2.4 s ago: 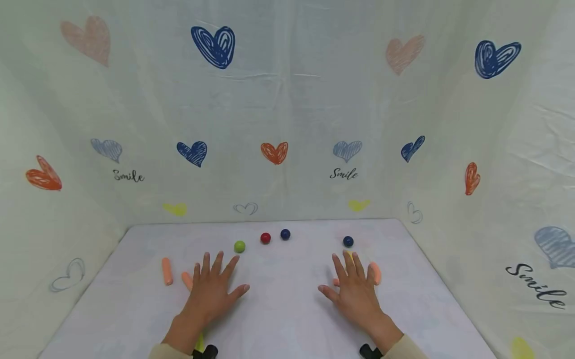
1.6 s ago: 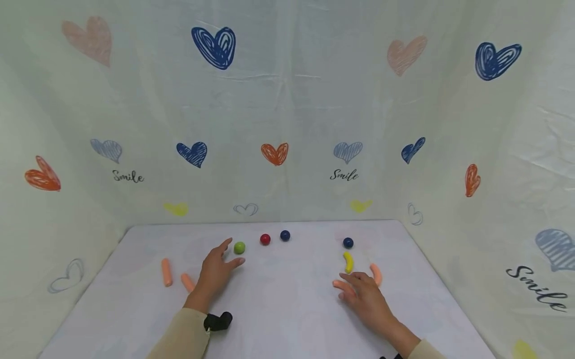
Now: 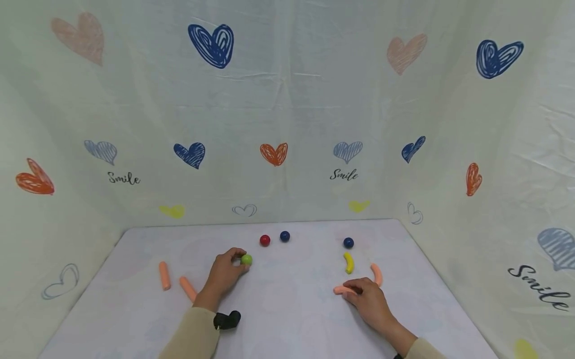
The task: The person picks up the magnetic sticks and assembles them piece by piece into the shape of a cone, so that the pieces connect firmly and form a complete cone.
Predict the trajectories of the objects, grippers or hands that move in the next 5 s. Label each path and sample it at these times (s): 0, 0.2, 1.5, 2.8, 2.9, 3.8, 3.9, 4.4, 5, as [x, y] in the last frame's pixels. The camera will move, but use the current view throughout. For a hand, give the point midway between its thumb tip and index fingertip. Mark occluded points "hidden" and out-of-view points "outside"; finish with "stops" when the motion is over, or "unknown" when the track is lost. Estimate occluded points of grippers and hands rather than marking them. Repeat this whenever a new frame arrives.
green magnetic ball: [246, 260] [249, 265] [269, 282] [271, 281] [272, 281] [280, 285] [280, 286] [282, 291] [283, 292]
curved pink magnetic stick: [344, 289] [345, 289] [295, 279] [283, 296] [278, 300] [273, 297] [272, 297] [268, 297] [268, 297]
left hand: [243, 262] [246, 268] [267, 286] [268, 283] [270, 284] [273, 300] stops
right hand: [342, 293] [342, 293] [290, 282] [279, 293] [278, 296] [279, 299] [280, 299] [288, 296] [300, 286]

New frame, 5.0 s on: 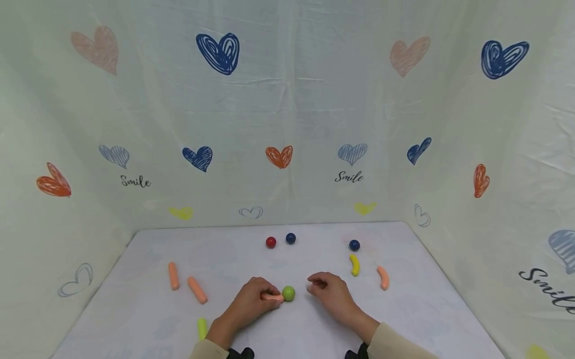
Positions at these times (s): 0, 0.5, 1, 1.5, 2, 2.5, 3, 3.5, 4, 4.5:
curved yellow magnetic stick: [356, 265] [354, 261] [348, 264] [344, 266] [343, 266] [340, 265] [315, 277] [304, 280] [302, 281] [299, 281]
right hand: [306, 287] [347, 260] [344, 268] [338, 269] [338, 270] [335, 268] [309, 281] [296, 285] stops

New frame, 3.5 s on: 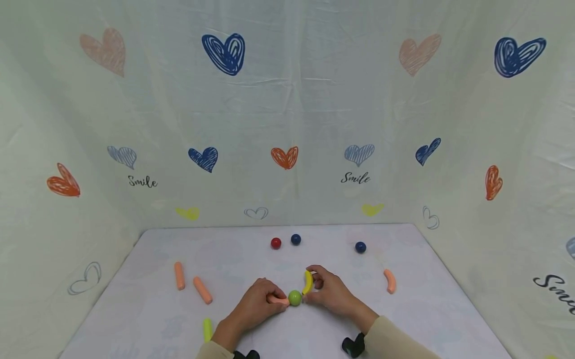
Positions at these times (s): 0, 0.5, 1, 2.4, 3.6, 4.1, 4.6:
curved pink magnetic stick: [279, 301] [280, 302] [285, 305] [295, 320] stops
curved yellow magnetic stick: [309, 282] [307, 283] [305, 283] [297, 281] stops
left hand: [284, 306] [285, 307] [288, 309] [289, 313] [273, 244] [274, 247] [270, 254]
right hand: [301, 287] [301, 286] [301, 286] [298, 301] stops

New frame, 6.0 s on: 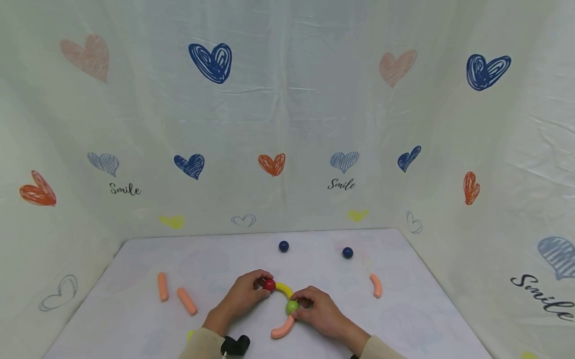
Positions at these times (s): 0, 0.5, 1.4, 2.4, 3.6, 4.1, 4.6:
green magnetic ball: [293, 307] [292, 309] [292, 310] [288, 316] [276, 314] stops
curved pink magnetic stick: [285, 329] [283, 330] [281, 329] [272, 321] [266, 293] stops
curved yellow magnetic stick: [285, 288] [286, 290] [287, 289] [299, 295] [292, 315] stops
red magnetic ball: [270, 285] [271, 285] [273, 284] [293, 285] [302, 293] stops
left hand: [268, 289] [271, 288] [271, 303] [271, 326] [277, 319] stops
right hand: [287, 312] [287, 313] [287, 313] [288, 319] [294, 314] [313, 298] [363, 273]

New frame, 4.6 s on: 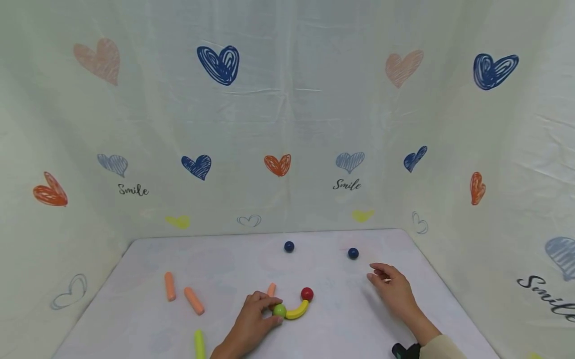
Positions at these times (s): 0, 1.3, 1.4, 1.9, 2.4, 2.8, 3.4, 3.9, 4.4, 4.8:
red magnetic ball: [307, 294] [307, 302] [308, 302] [307, 303] [307, 305] stops
curved pink magnetic stick: hidden [368, 286] [367, 286] [363, 288] [363, 285] [362, 286] [338, 287] [328, 289] [320, 291] [319, 292]
right hand: [369, 273] [370, 291] [370, 292] [362, 291] [357, 290] [356, 291] [333, 291] [321, 294] [313, 296] [312, 296]

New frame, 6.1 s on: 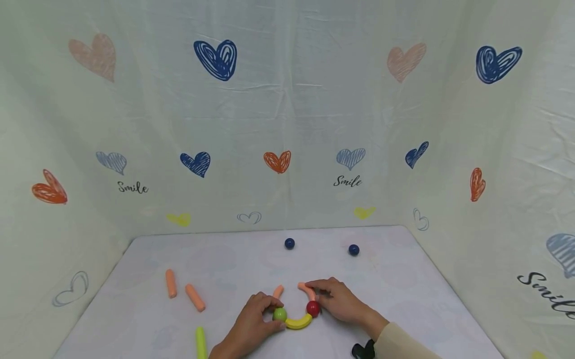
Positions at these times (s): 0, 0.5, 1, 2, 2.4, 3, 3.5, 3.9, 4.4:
dark blue magnetic ball: [354, 249] [354, 249] [354, 249] [354, 249] [353, 250] [350, 250] [324, 254] [299, 271] [291, 282]
right hand: [307, 295] [308, 294] [310, 293] [353, 246] [354, 250] [350, 253] [323, 258] [295, 275] [286, 287]

